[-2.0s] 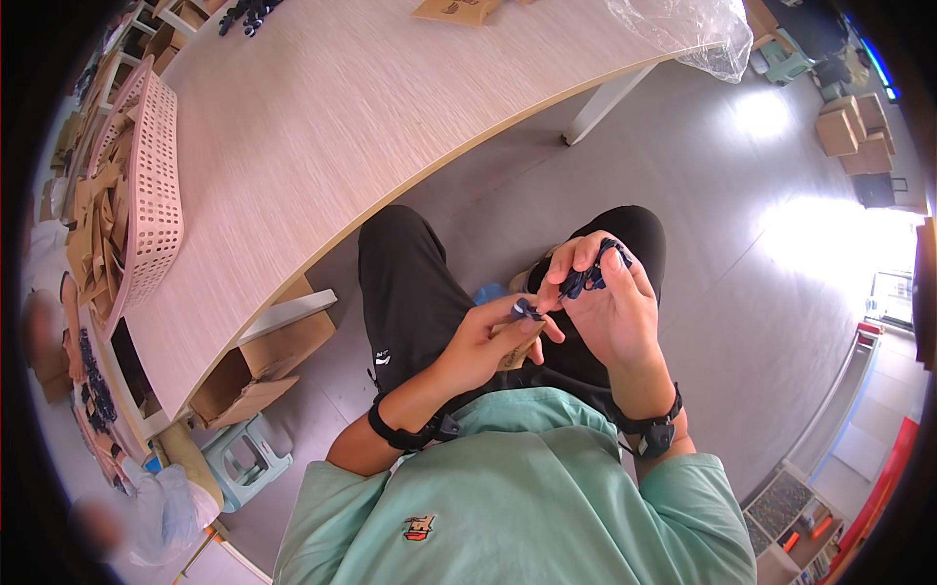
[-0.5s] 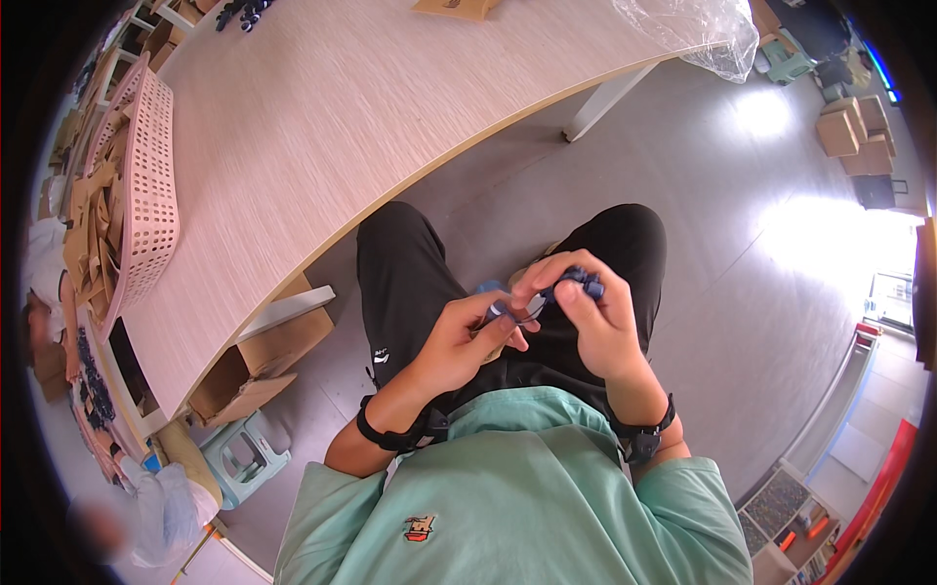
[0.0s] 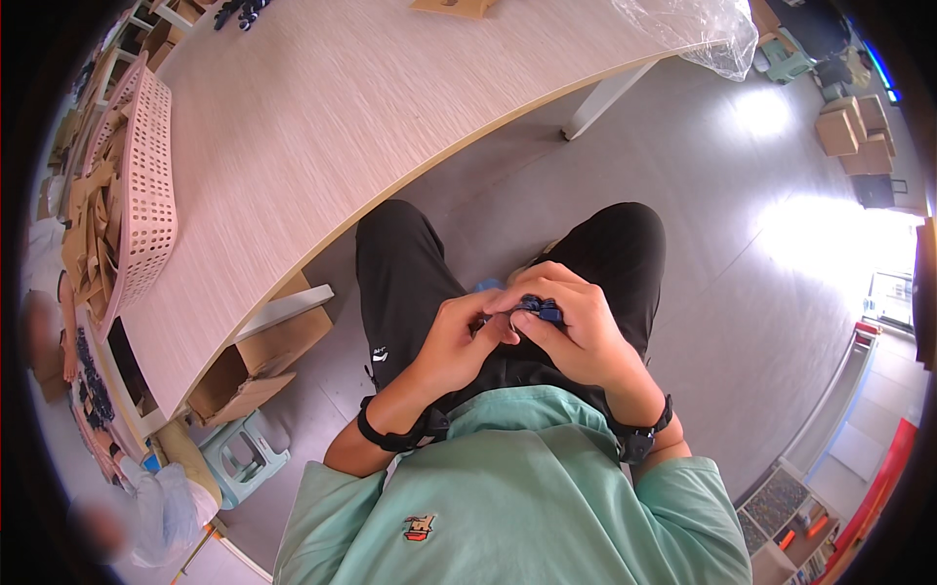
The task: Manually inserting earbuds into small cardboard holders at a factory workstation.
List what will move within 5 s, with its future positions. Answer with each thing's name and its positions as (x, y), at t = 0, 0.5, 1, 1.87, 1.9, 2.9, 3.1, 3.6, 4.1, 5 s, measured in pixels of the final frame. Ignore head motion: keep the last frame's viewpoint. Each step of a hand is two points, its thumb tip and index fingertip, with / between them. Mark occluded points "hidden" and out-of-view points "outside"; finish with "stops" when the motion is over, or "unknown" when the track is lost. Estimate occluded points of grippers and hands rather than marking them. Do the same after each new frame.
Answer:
navy blue wired earbuds: (536, 309) (531, 322) (545, 315) (524, 333) (524, 332) (531, 309) (520, 319) (431, 268) (324, 207) (319, 172)
small brown cardboard holder: (482, 328) (478, 331) (486, 339) (486, 336) (487, 336) (497, 330) (500, 334) (454, 319) (339, 207) (327, 179)
left hand: (508, 314)/(520, 310) (505, 333)/(518, 313) (518, 346)/(526, 322) (511, 340)/(520, 313) (513, 341)/(520, 316) (528, 337)/(535, 307) (534, 342)/(544, 310) (501, 333)/(504, 322) (386, 204)/(385, 182) (365, 173)/(372, 151)
right hand: (514, 321)/(506, 304) (513, 334)/(503, 315) (519, 328)/(513, 308) (514, 337)/(507, 320) (516, 336)/(509, 319) (513, 320)/(485, 309) (507, 328)/(472, 311) (471, 336)/(432, 299) (359, 207)/(323, 197) (349, 161)/(338, 149)

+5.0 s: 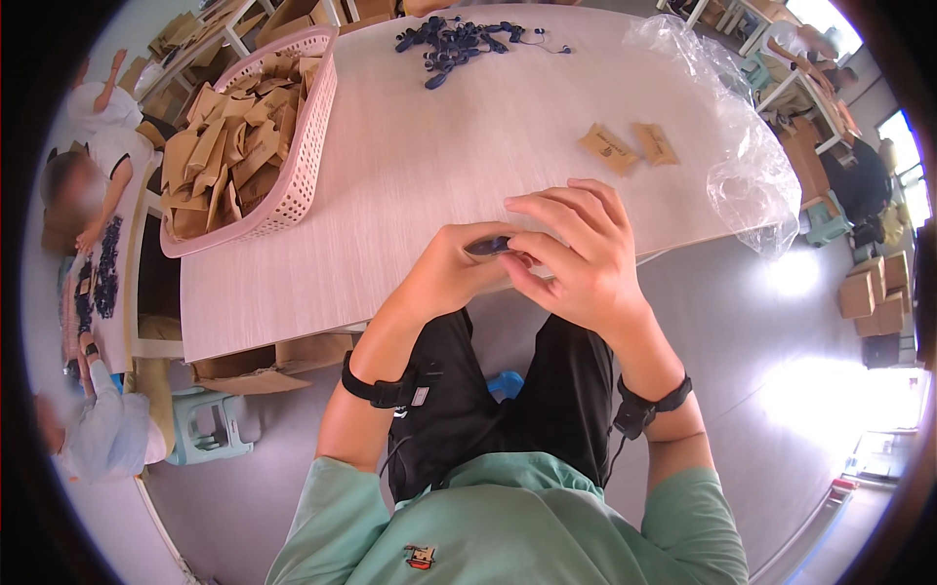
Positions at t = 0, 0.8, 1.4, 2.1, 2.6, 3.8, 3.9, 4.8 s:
navy blue wired earbuds: (490, 246) (485, 247) (495, 222) hidden hidden hidden hidden hidden
small brown cardboard holder: (486, 252) (485, 253) (489, 225) (513, 219) (508, 211) (481, 258) (498, 291) (529, 363)
left hand: (520, 262)/(527, 248) (521, 269)/(529, 254) (516, 244)/(514, 208) (513, 231)/(507, 200) (507, 229)/(506, 198) (487, 262)/(477, 220) (491, 296)/(474, 249) (514, 369)/(517, 366)
right hand: (521, 251)/(527, 243) (515, 256)/(505, 246) (507, 254)/(509, 222) (521, 220)/(512, 207) (517, 206)/(527, 182) (530, 287)/(550, 213) (514, 329)/(536, 239) (509, 377)/(500, 330)

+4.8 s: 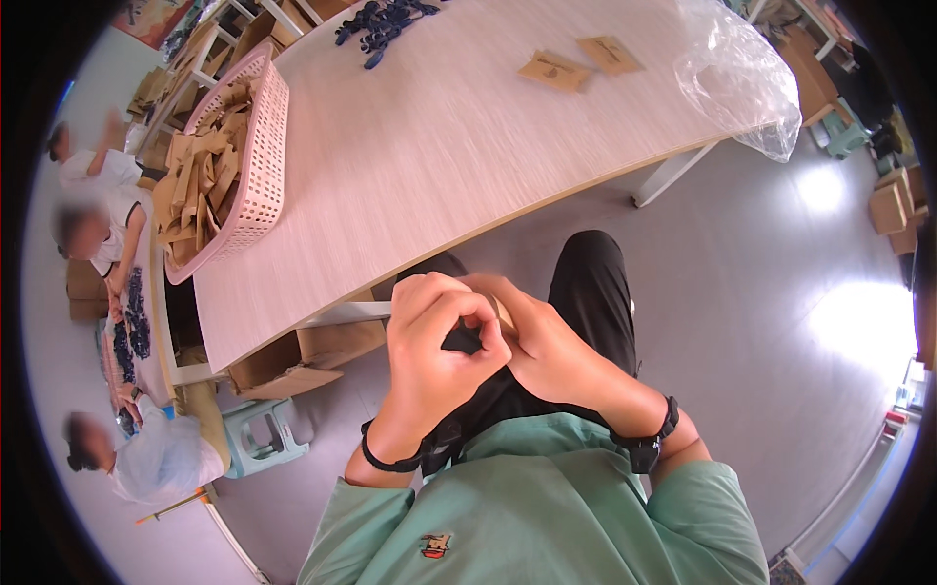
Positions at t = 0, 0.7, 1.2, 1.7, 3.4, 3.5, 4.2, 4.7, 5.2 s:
small brown cardboard holder: (501, 314) (516, 347) (505, 372) (513, 360) (488, 337) (487, 337) (494, 356) (510, 368) (487, 352)
left hand: (485, 323)/(481, 319) (482, 353)/(477, 353) (470, 380)/(467, 380) (479, 370)/(481, 359) (486, 336)/(514, 317) (486, 337)/(512, 318) (491, 353)/(487, 320) (510, 357)/(505, 326) (494, 349)/(493, 320)
right hand: (485, 333)/(465, 285) (510, 373)/(475, 339) (512, 404)/(486, 395) (516, 396)/(492, 385) (514, 331)/(520, 301) (514, 331)/(520, 308) (513, 334)/(509, 325) (532, 339)/(531, 329) (518, 331)/(520, 322)

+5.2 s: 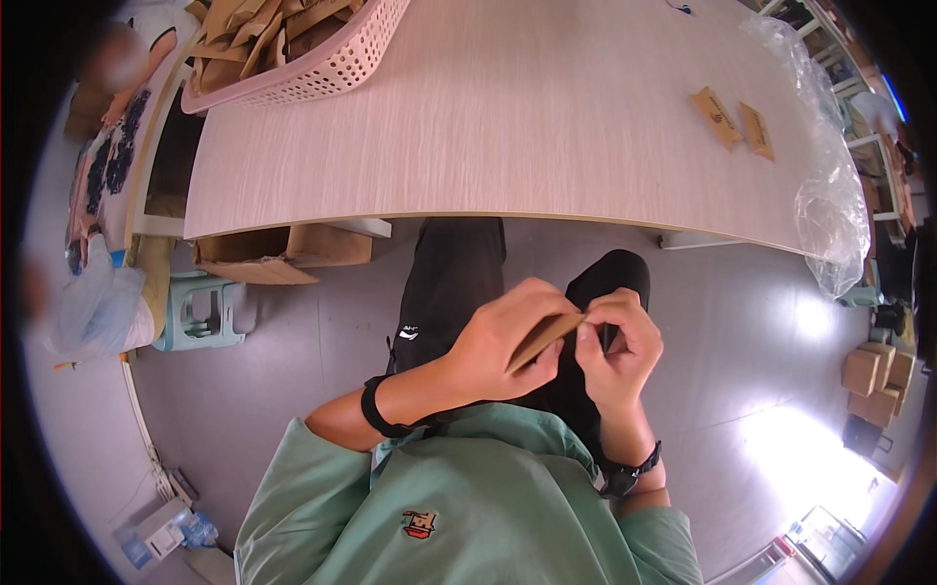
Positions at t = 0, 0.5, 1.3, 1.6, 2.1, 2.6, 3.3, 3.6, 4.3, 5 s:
small brown cardboard holder: (543, 339) (511, 301) (555, 317) (532, 324) (536, 336) (536, 342) (569, 304) (594, 321) (746, 109) (755, 117)
left hand: (554, 340)/(571, 311) (519, 287)/(544, 283) (522, 311)/(535, 300) (522, 301)/(553, 296) (541, 334)/(560, 307) (529, 342)/(558, 317) (528, 279)/(566, 268) (589, 355)/(620, 272) (332, 27)/outside (308, 217)/(293, 187)
right hand: (579, 329)/(590, 322) (563, 319)/(566, 322) (545, 335)/(572, 301) (553, 316)/(559, 300) (567, 328)/(576, 322) (562, 337)/(576, 328) (546, 357)/(557, 327) (588, 334)/(582, 291) (742, 123)/(739, 104) (567, 4)/outside

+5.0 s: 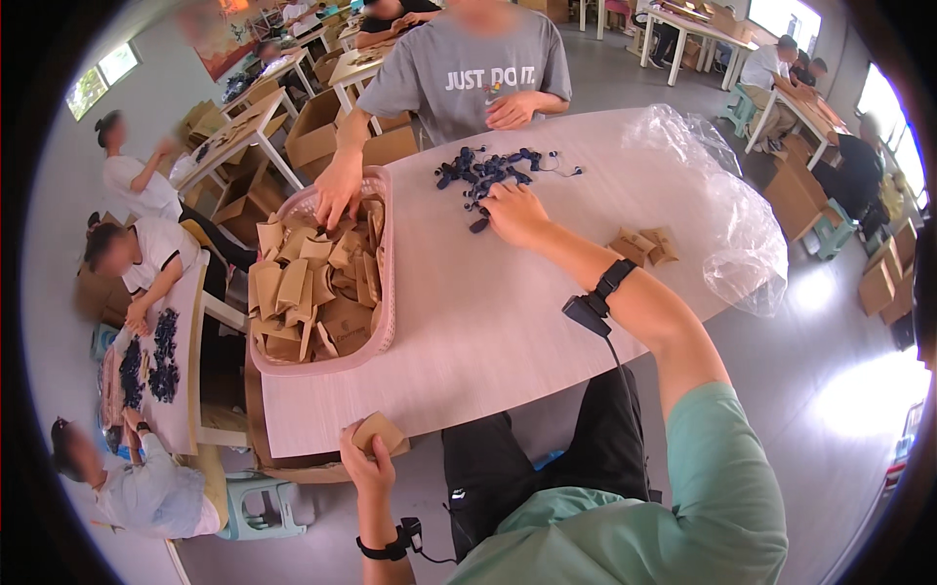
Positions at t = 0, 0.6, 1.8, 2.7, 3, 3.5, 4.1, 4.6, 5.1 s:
small brown cardboard holder: (379, 436) (421, 388) (639, 488) (581, 483) (591, 483) (606, 478) (610, 468) (612, 473) (615, 476)
navy blue wired earbuds: (483, 216) (555, 194) (653, 514) (617, 497) (627, 497) (631, 484) (640, 474) stops
left hand: (378, 436)/(363, 419) (417, 389)/(400, 367) (647, 505)/(654, 495) (597, 492)/(599, 476) (604, 503)/(611, 481) (612, 480)/(619, 471) (630, 476)/(631, 469) stops
right hand: (494, 218)/(487, 207) (565, 169)/(552, 172) (665, 501)/(657, 502) (619, 507)/(619, 495) (632, 514)/(630, 501) (647, 498)/(644, 482) (641, 481)/(646, 476) (637, 483)/(643, 481) (638, 486)/(649, 484)

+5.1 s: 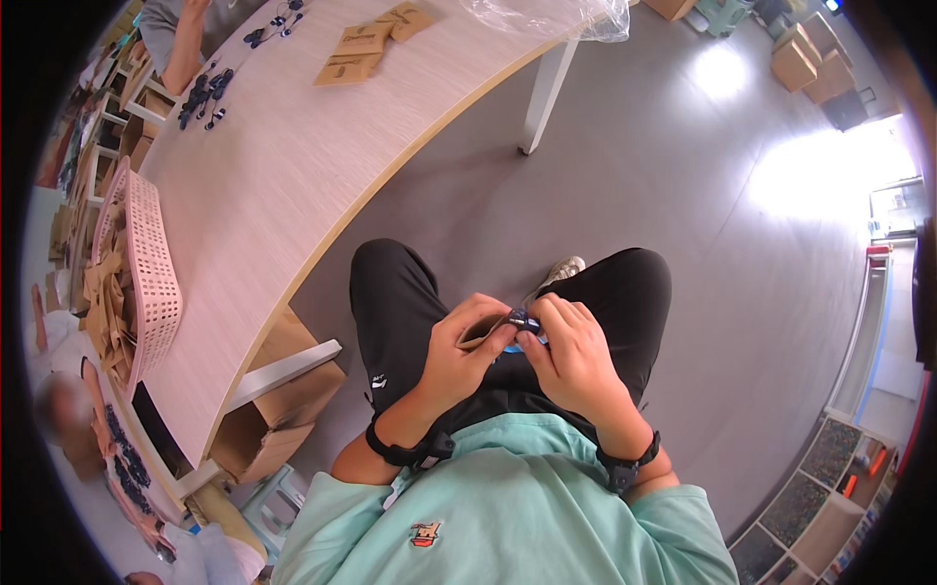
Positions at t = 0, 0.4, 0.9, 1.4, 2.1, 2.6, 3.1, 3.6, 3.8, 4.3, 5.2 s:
small brown cardboard holder: (482, 331) (491, 343) (478, 333) (498, 331) (518, 360) (510, 353) (510, 355) (472, 349) (477, 351) (482, 353) (473, 348)
navy blue wired earbuds: (524, 322) (534, 330) (537, 331) (593, 311) (568, 300) (549, 309) (550, 310) (501, 307) (505, 299) (511, 299) (518, 297)
left hand: (513, 332)/(512, 318) (525, 341)/(523, 320) (510, 338)/(513, 317) (525, 331)/(531, 314) (534, 349)/(549, 332) (533, 340)/(526, 324) (520, 331)/(521, 322) (484, 329)/(489, 321) (484, 323)/(487, 318) (486, 324)/(490, 310) (462, 312)/(484, 310)
right hand: (520, 336)/(537, 327) (518, 342)/(503, 303) (523, 341)/(504, 317) (592, 314)/(557, 319) (575, 288)/(543, 296) (562, 300)/(535, 303) (556, 308)/(531, 306) (509, 311)/(483, 311) (516, 301)/(491, 302) (523, 300)/(498, 299) (518, 299)/(495, 296)

